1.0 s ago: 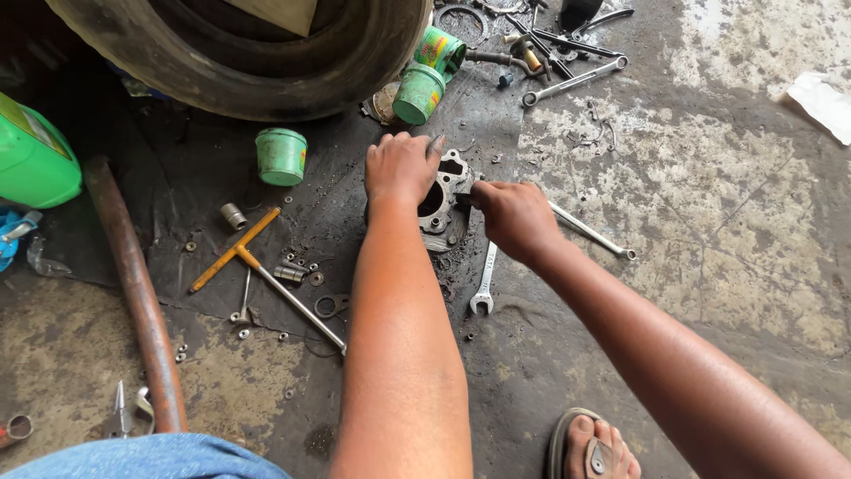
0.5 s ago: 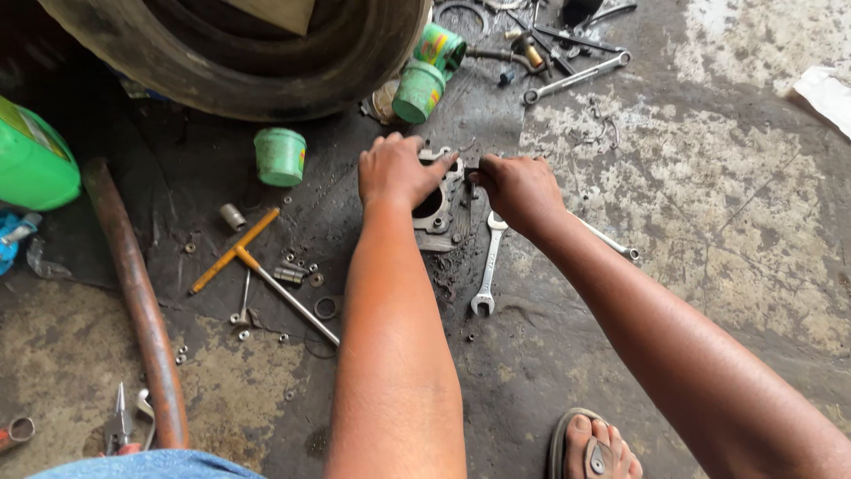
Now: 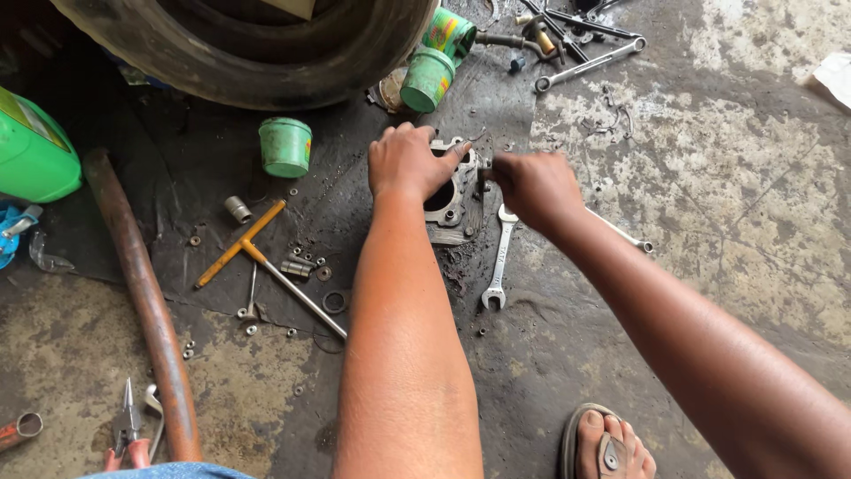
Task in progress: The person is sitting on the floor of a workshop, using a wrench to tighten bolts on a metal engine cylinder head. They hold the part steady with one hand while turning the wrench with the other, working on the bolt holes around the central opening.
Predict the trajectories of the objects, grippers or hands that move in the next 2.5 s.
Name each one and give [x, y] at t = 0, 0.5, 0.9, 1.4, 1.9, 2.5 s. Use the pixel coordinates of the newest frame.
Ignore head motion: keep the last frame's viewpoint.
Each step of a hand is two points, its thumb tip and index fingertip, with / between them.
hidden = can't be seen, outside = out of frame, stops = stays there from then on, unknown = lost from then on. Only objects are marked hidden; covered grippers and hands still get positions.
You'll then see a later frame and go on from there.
small dark metal hand tool: [485, 172] [522, 173] [493, 185] [483, 201] [475, 217] [475, 215]
right hand: [486, 173]/[504, 182] [518, 170]/[536, 182] [493, 185]/[508, 193] [484, 205]/[494, 205] [482, 208]/[495, 209] [485, 192]/[482, 182]

